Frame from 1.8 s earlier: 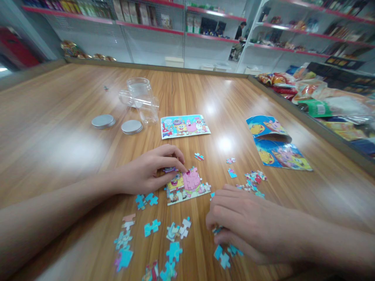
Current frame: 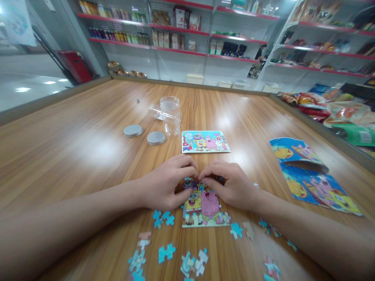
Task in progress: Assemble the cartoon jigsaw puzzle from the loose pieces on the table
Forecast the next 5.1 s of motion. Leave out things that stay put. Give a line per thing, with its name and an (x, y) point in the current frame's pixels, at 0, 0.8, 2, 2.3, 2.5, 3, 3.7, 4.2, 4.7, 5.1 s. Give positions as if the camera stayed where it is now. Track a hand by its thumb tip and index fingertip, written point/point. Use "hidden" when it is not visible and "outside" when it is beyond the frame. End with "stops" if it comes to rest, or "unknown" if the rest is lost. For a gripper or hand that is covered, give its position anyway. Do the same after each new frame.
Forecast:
partly assembled SpongeBob puzzle: (203, 207) (202, 216) (202, 218) (202, 218) (203, 218) (202, 217) (202, 217) (202, 218) (206, 220) (207, 219)
turquoise puzzle piece: (236, 230) (236, 230) (236, 230) (236, 230) (236, 230) (236, 230) (240, 236) (242, 234) (237, 220) (233, 216)
blue and yellow puzzle piece: (201, 187) (201, 193) (200, 195) (201, 194) (201, 193) (202, 195) (202, 195) (202, 195) (208, 197) (208, 197)
left hand: (190, 189)/(197, 186) (190, 192)/(200, 185) (192, 195)/(197, 189) (191, 195)/(197, 188) (192, 195)/(197, 188) (192, 198)/(202, 193) (191, 197)/(197, 196) (191, 198)/(198, 197) (190, 205)/(204, 200) (190, 205)/(205, 199)
right hand: (205, 180)/(200, 181) (205, 185)/(200, 189) (205, 189)/(201, 191) (204, 196)/(201, 192) (211, 187)/(204, 191) (242, 189)/(228, 190) (248, 244)/(252, 240) (248, 237)/(252, 236) (242, 221)/(237, 220) (242, 213)/(235, 215)

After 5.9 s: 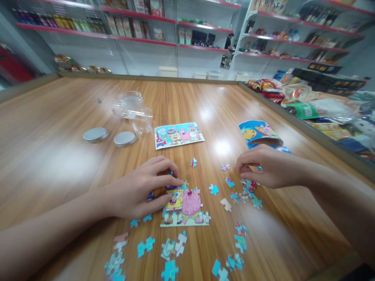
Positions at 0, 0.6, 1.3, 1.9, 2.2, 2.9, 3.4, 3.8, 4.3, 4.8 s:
beige puzzle piece: (226, 205) (226, 205) (226, 205) (226, 205) (226, 205) (226, 205) (226, 205) (226, 205) (216, 206) (212, 205)
red and blue patterned puzzle piece: (241, 228) (241, 228) (241, 228) (241, 228) (241, 228) (241, 228) (238, 226) (232, 221) (226, 215) (223, 212)
right hand: (247, 176)/(244, 179) (240, 207)/(240, 200) (223, 183)/(219, 185) (234, 179)/(229, 181) (240, 191)/(240, 193) (242, 207)/(239, 203) (248, 222)/(240, 222) (243, 221)/(239, 222) (238, 215)/(238, 215) (234, 211)/(236, 212)

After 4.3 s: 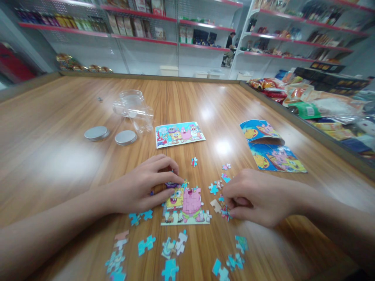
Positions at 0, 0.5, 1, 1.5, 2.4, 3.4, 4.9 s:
beige puzzle piece: (216, 205) (213, 204) (210, 201) (207, 201) stops
red and blue patterned puzzle piece: (226, 214) (224, 212) (220, 208) (219, 208) (217, 207) (217, 207) (221, 202)
right hand: (239, 214)/(239, 214) (235, 210)/(236, 211) (232, 208)/(235, 208) (229, 205)/(235, 206) (227, 204)/(235, 204) (225, 202)/(227, 201) (223, 193)/(221, 193)

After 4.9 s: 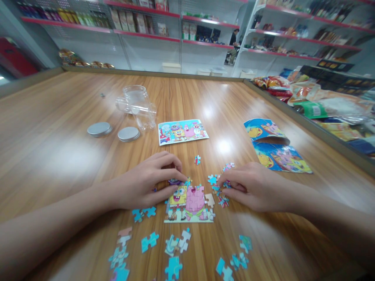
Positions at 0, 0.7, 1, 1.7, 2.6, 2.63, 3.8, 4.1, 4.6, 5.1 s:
partly assembled SpongeBob puzzle: (187, 203) (187, 203) (187, 203) (188, 202) (197, 213) (197, 213) (199, 215) (203, 221) stops
red and blue patterned puzzle piece: (224, 201) (231, 204) (237, 206) stops
blue and yellow puzzle piece: (188, 183) (188, 183) (188, 183) (187, 182) (195, 190) (195, 190) (197, 192) (200, 196) stops
left hand: (176, 187)/(186, 184) (175, 187)/(185, 184) (176, 187)/(185, 183) (166, 184)/(180, 186) (171, 199)/(190, 195) (171, 199)/(190, 195) (169, 202)/(191, 197) (172, 211)/(200, 203) stops
right hand: (226, 192)/(224, 192) (230, 193)/(229, 195) (229, 195)/(229, 195) (234, 200)/(228, 198) (203, 189)/(204, 192) (203, 189)/(204, 192) (205, 185)/(207, 187) stops

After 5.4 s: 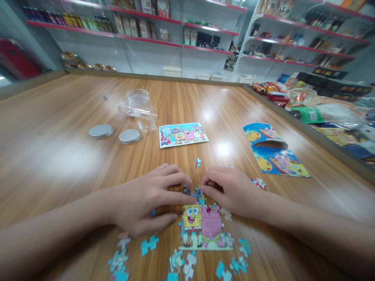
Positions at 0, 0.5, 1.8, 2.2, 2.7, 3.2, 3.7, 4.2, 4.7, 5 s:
blue multicolored puzzle piece: (199, 192) (201, 188) (210, 188) (211, 188) (210, 187) (211, 192) (198, 193) (197, 190) (199, 185) (206, 191)
left hand: (174, 215)/(197, 206) (174, 215)/(200, 205) (173, 214)/(197, 204) (172, 197)/(193, 184) (173, 199)/(189, 198) (174, 203)/(193, 203) stops
right hand: (203, 189)/(206, 191) (207, 186)/(209, 190) (212, 183)/(215, 186) (217, 174)/(218, 176) (213, 192)/(211, 187) (216, 192)/(217, 191) (201, 192)/(201, 193) (201, 190)/(203, 192) (206, 184)/(204, 187) (210, 187)/(207, 189)

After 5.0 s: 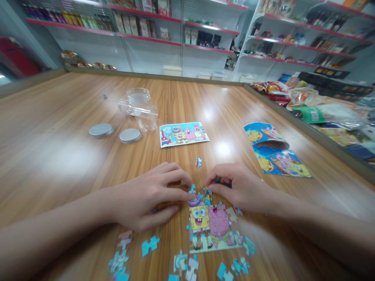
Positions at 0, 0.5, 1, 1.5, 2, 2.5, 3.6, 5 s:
right hand: (211, 187)/(208, 189) (213, 191)/(204, 192) (209, 186)/(208, 187) (216, 171)/(216, 174) (239, 179)/(238, 176) (236, 191)/(235, 189) (229, 183)/(228, 181) (228, 183)/(228, 182)

